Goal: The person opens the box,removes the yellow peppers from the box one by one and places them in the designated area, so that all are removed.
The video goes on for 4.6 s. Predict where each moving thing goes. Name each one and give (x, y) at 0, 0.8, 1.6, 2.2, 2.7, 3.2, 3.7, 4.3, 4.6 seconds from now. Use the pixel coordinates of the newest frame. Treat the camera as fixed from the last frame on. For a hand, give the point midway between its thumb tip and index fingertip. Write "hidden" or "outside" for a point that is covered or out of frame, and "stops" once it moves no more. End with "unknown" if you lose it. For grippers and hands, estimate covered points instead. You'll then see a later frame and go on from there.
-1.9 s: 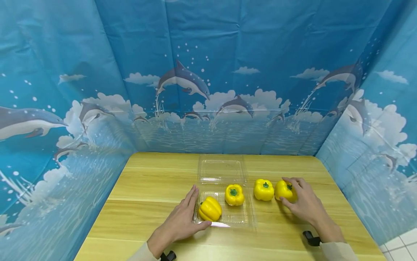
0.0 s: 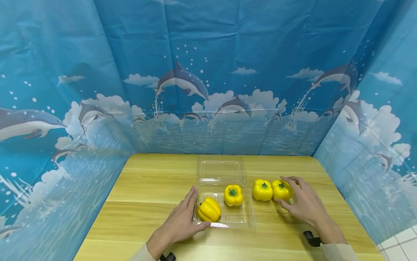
right hand: (285, 189) (280, 187) (260, 190) (244, 194) (232, 196) stops

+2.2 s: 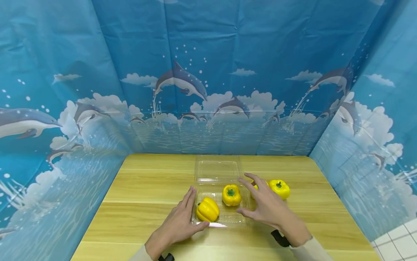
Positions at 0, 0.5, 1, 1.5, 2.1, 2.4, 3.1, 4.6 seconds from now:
yellow bell pepper: (231, 195) (231, 195) (231, 195) (232, 197) (232, 197) (233, 197) (239, 197) (260, 200)
right hand: (243, 194) (231, 196) (231, 198) (233, 198) (233, 198) (234, 197) (240, 197) (260, 200)

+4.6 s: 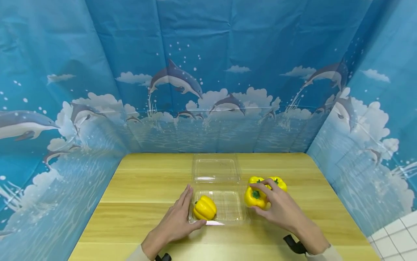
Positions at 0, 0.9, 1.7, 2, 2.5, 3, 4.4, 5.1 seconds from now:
yellow bell pepper: (256, 197) (260, 199) (261, 202) (261, 203) (261, 206) stops
right hand: (256, 197) (261, 199) (262, 201) (262, 203) (262, 206) (261, 209) (262, 208) (255, 201)

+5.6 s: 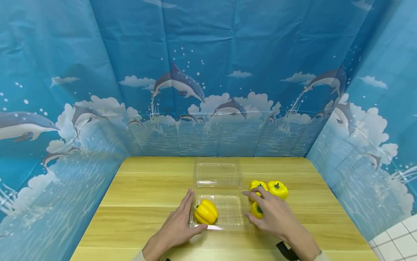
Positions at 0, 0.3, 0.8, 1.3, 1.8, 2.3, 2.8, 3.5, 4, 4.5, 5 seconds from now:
right hand: (249, 204) (242, 205) (232, 204) (223, 204) (215, 204) (209, 205) (207, 209) stops

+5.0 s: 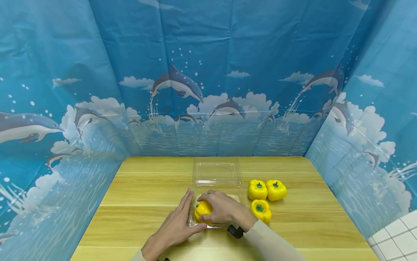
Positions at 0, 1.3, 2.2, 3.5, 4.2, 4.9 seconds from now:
yellow bell pepper: (205, 211) (209, 211) (215, 208) (233, 200) (246, 200) (260, 197)
right hand: (205, 211) (210, 210) (219, 207) (237, 197) (251, 198) (265, 195)

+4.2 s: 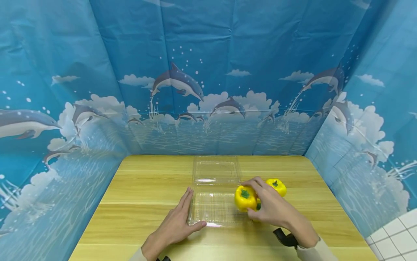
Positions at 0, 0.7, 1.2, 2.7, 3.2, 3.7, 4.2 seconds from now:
yellow bell pepper: (246, 199) (260, 196) (268, 195) (284, 201) (283, 204) (283, 206) (283, 208)
right hand: (250, 197) (265, 194) (273, 193) (289, 202) (288, 205) stops

